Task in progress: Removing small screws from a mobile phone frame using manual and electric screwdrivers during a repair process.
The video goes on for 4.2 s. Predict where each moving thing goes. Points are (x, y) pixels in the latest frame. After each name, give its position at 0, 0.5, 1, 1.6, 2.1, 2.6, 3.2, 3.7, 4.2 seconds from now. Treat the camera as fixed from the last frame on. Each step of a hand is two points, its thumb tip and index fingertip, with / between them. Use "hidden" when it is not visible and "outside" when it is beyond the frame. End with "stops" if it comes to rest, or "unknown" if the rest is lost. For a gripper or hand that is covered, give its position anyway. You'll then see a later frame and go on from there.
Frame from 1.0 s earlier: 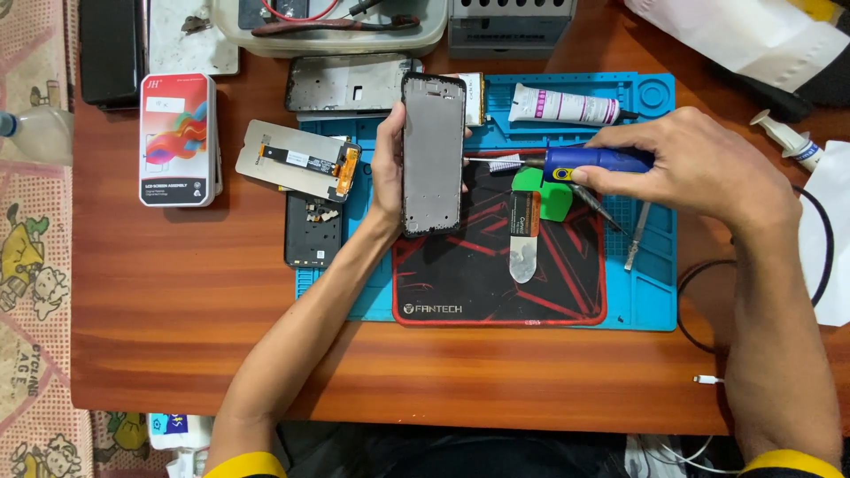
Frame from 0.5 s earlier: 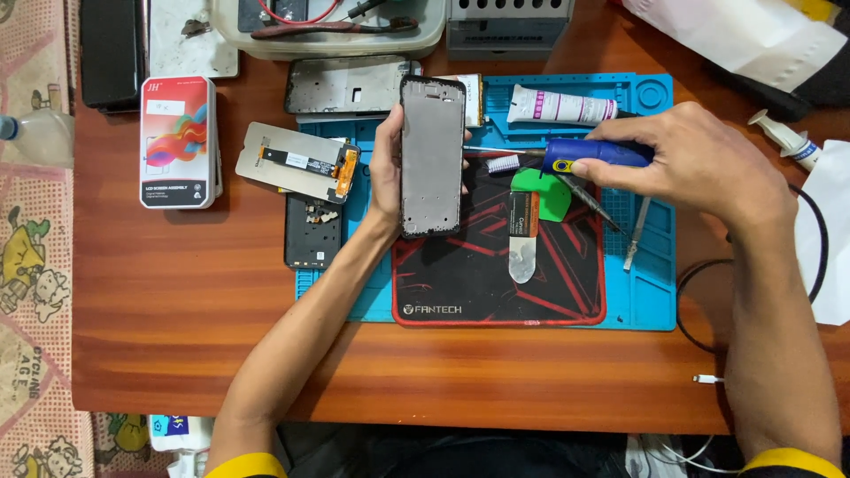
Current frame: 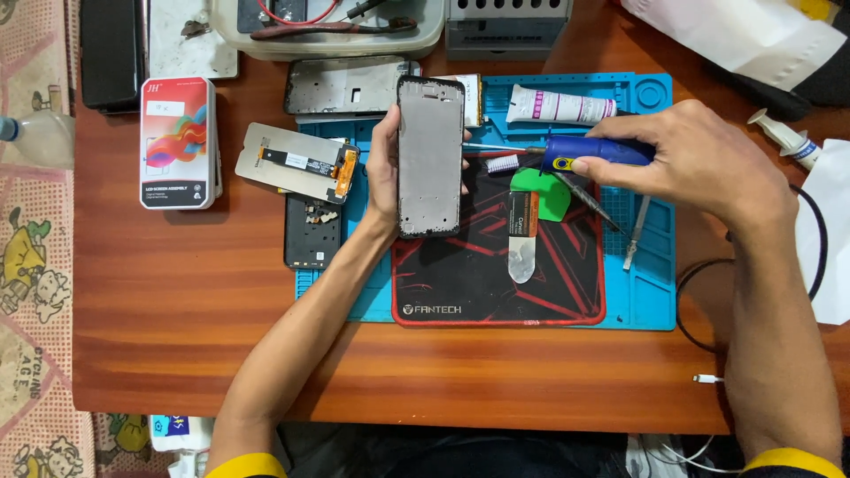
black phone frame with gray plate: (430, 157) (445, 152) (444, 161) (441, 152) (424, 134) (433, 163) stops
blue electric screwdriver: (584, 154) (614, 139) (603, 152) (605, 156) (612, 146) (588, 164) (570, 171) stops
left hand: (392, 108)/(458, 114) (445, 133)/(450, 111) (446, 139)/(454, 106) (443, 130)/(440, 91) (404, 92)/(382, 68) (404, 94)/(457, 117) (407, 100)/(449, 111) (406, 98)/(455, 128) (407, 101)/(420, 104)
right hand: (583, 173)/(594, 141) (616, 159)/(618, 123) (606, 175)/(606, 138) (610, 176)/(608, 146) (613, 164)/(617, 136) (587, 183)/(593, 161) (568, 189)/(578, 163) stops

